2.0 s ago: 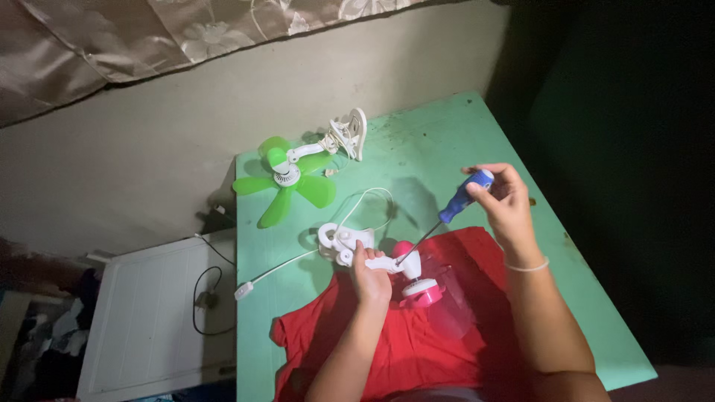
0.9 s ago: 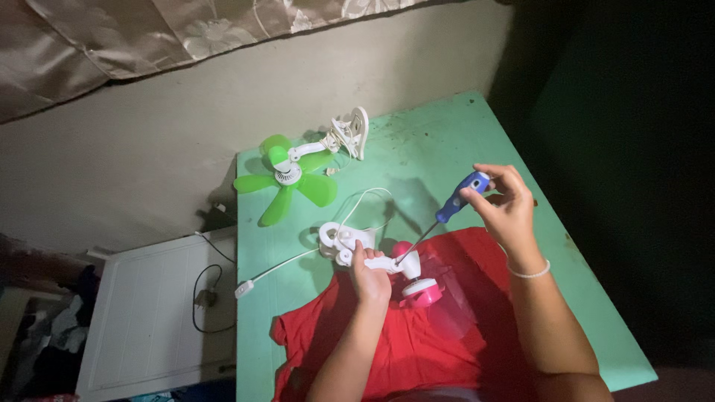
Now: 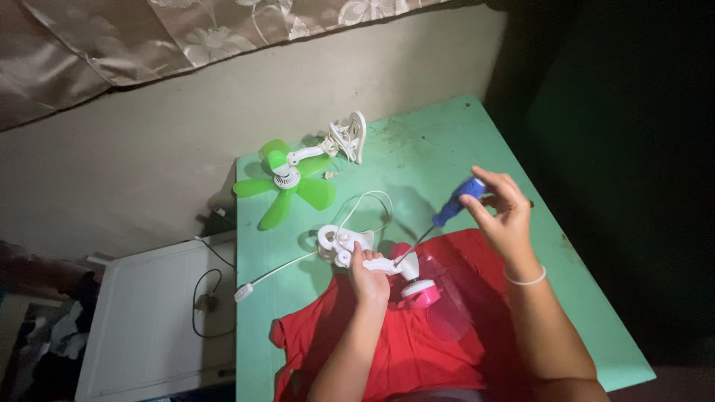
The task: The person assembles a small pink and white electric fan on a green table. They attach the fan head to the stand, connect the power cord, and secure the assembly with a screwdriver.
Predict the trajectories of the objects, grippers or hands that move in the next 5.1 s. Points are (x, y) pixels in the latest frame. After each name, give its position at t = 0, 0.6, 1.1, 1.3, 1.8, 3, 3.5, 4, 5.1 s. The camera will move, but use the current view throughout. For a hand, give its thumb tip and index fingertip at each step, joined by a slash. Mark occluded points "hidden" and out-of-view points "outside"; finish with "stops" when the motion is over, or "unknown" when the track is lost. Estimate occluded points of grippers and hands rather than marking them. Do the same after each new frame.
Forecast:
blue-handled screwdriver: (438, 222) (437, 222) (442, 225) (441, 223) (442, 223) (503, 287) (475, 287) (467, 274) (467, 274)
pink and white fan head: (413, 277) (413, 277) (413, 278) (413, 277) (414, 278) (387, 270) (405, 275) (412, 309) (394, 308)
white curved fan arm half: (380, 265) (380, 264) (380, 265) (380, 263) (380, 264) hidden hidden hidden (397, 255)
white curved fan arm half: hidden hidden hidden hidden hidden (391, 352) (418, 359) (416, 363) (389, 258)
left hand: (353, 244)/(361, 256) (354, 244)/(362, 256) (354, 245)/(361, 255) (354, 244)/(361, 255) (355, 244)/(362, 255) (413, 353)/(396, 347) (425, 369)/(414, 360) (414, 377)/(415, 358) (388, 289)/(398, 267)
right hand: (462, 197)/(471, 168) (468, 206)/(472, 173) (463, 206)/(476, 168) (476, 208)/(484, 167) (478, 208)/(478, 171) (542, 271)/(542, 255) (508, 274)/(514, 264) (431, 344)/(416, 284) (408, 281)/(398, 277)

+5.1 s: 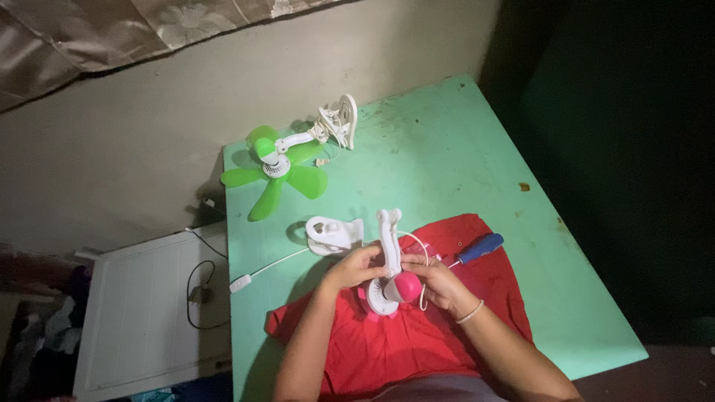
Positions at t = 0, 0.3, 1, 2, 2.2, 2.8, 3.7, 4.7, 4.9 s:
pink and white fan head: (392, 293) (386, 289) (376, 290) (372, 275) (368, 279) stops
white curved fan arm half: (394, 240) (402, 237) (398, 239) (400, 202) stops
white curved fan arm half: (387, 242) (391, 238) (374, 242) (376, 225) (371, 228) (360, 234) stops
left hand: (386, 274)/(396, 252) (383, 270)/(390, 246) (372, 271)/(377, 247) (372, 247)/(378, 236) (368, 252)/(375, 239) (357, 261)/(365, 244) (356, 260)/(363, 243) (360, 257)/(364, 242) (357, 254)/(356, 241)
right hand: (406, 265)/(396, 261) (402, 268)/(392, 262) (394, 269)/(389, 263) (403, 222)/(411, 213) (420, 224)/(421, 217) (492, 247)/(484, 244) (468, 251)/(463, 233) (469, 247)/(467, 243) (470, 245)/(466, 239)

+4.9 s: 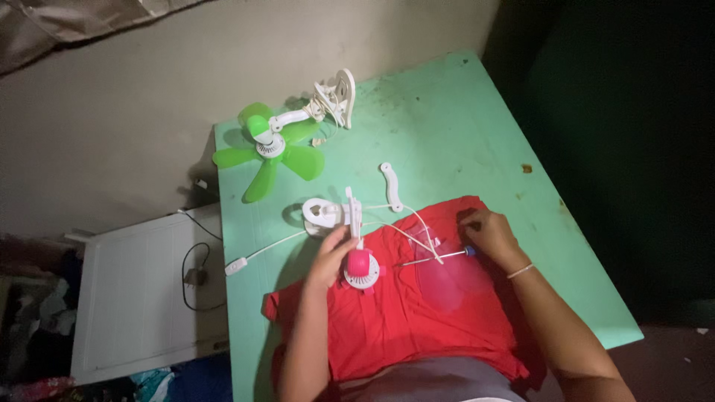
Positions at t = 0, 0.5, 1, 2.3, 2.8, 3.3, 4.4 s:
white curved fan arm half: (354, 218) (356, 236) (356, 236) (356, 236) (356, 236) (356, 236) (357, 230)
single translucent pink fan blade: hidden hidden (445, 270) (412, 179) stops
stack of translucent pink fan blades: (445, 276) (445, 276) (445, 276) (445, 276) (445, 276) (445, 276) (436, 261)
left hand: (352, 239)/(352, 226) (338, 230)/(331, 218) (464, 295)/(472, 266) (406, 164)/(403, 166) (369, 158)/(368, 149) (318, 228)/(321, 215) (356, 271)/(351, 259)
right hand: (467, 229)/(464, 223) (466, 233)/(459, 229) (464, 230)/(463, 230) (456, 228)/(456, 223) (415, 184)/(410, 180) (413, 183)/(408, 180) (419, 252)/(430, 220)

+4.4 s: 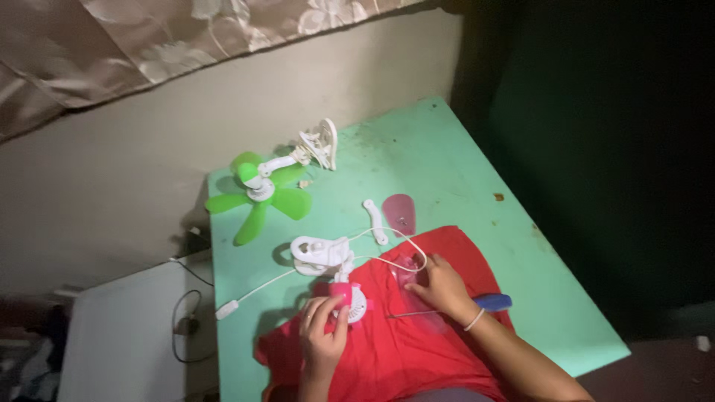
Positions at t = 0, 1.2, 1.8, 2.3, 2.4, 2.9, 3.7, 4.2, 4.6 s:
pink and white fan head: (345, 300) (343, 300) (337, 308) (341, 302) (343, 304) (354, 312) (379, 321) stops
white curved fan arm half: (345, 268) (345, 267) (355, 273) (369, 272) (372, 281) (393, 278) (400, 280) (407, 282) (403, 267)
stack of translucent pink fan blades: (420, 293) (439, 179) (428, 204) (436, 205) stops
left hand: (347, 308)/(340, 297) (355, 301)/(331, 279) (348, 312)/(331, 288) (341, 313)/(335, 282) (343, 312)/(336, 282) (350, 333)/(355, 303) (384, 284)/(382, 260) (395, 284)/(397, 268) (400, 284)/(398, 271)
right hand: (407, 286)/(416, 255) (440, 188)/(439, 174) (408, 207)/(413, 189) (379, 286)/(376, 260) (383, 293)/(381, 272) (408, 287)/(412, 281) (408, 293)/(405, 281) (444, 301)/(439, 289) (411, 298)/(410, 283)

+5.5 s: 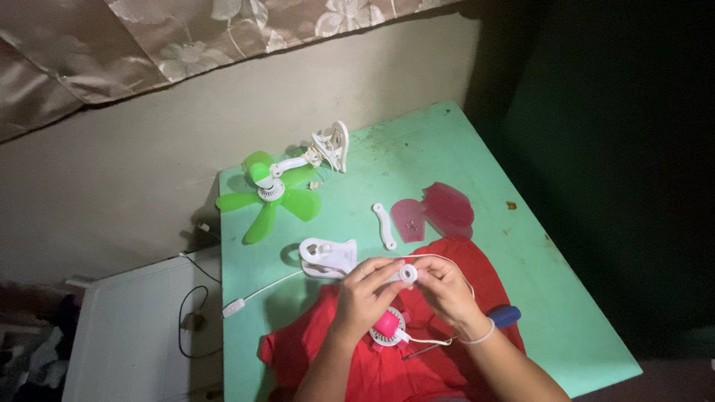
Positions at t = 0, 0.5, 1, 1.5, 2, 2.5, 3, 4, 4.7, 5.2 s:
blue-handled screwdriver: (487, 322) (487, 322) (487, 322) (487, 322) (487, 322) (487, 322) (487, 322) (487, 322) (494, 267) (484, 214)
pink and white fan head: (388, 325) (388, 325) (388, 325) (388, 325) (388, 325) (388, 325) (393, 256) (260, 259) (251, 267) (314, 291)
white curved fan arm half: (402, 275) (406, 278) (381, 271) (381, 285) (368, 215) stops
left hand: (402, 283)/(401, 262) (407, 287)/(405, 267) (384, 278)/(381, 258) (387, 277)/(386, 262) (364, 200)/(358, 190) (377, 219)/(367, 195) (348, 257)/(362, 245) (240, 293)/(233, 250) (241, 297)/(212, 260) (296, 316)/(282, 266)
right hand: (419, 273)/(413, 271) (419, 271)/(410, 280) (401, 274)/(394, 276) (398, 273)/(398, 266) (459, 294)/(455, 279) (396, 329)/(397, 292) (407, 242)/(408, 223) (461, 277)/(462, 269) (517, 287)/(515, 279) (488, 218)/(488, 209)

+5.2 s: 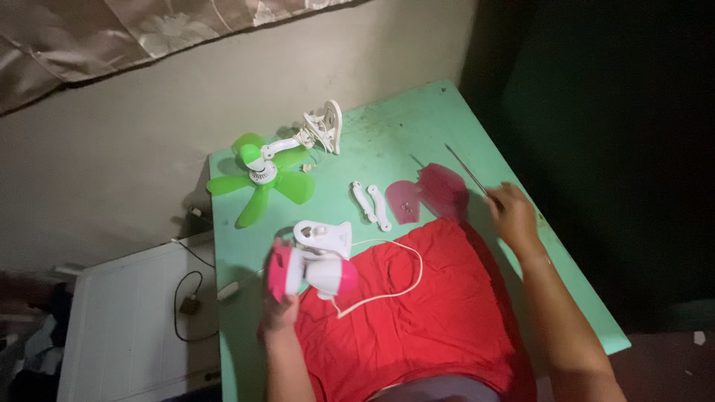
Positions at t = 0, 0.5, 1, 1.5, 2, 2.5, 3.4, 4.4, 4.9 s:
blue-handled screwdriver: (486, 193) (387, 150) (390, 152) (398, 159) stops
pink and white fan head: (309, 272) (388, 285) (392, 285) (391, 285) (382, 275) (398, 287) (404, 295) (378, 297) (364, 298)
red shirt: (399, 315) (399, 315) (399, 315) (399, 315) (396, 345) (351, 351) (341, 352) (339, 365) (338, 361)
left hand: (291, 297)/(277, 247) (363, 290)/(374, 255) (369, 286)/(372, 254) (366, 289)/(372, 255) (372, 286)/(362, 240) (415, 298)/(389, 261) (419, 294)/(404, 260) (406, 292)/(387, 265) (403, 292)/(369, 263)
right hand: (487, 200)/(487, 190) (394, 153)/(389, 150) (396, 159)/(387, 151) (452, 167)/(453, 155) (463, 283)/(470, 288) (397, 310)/(405, 297) (424, 260)/(416, 249) (374, 302)/(376, 263) (400, 296)/(395, 264)

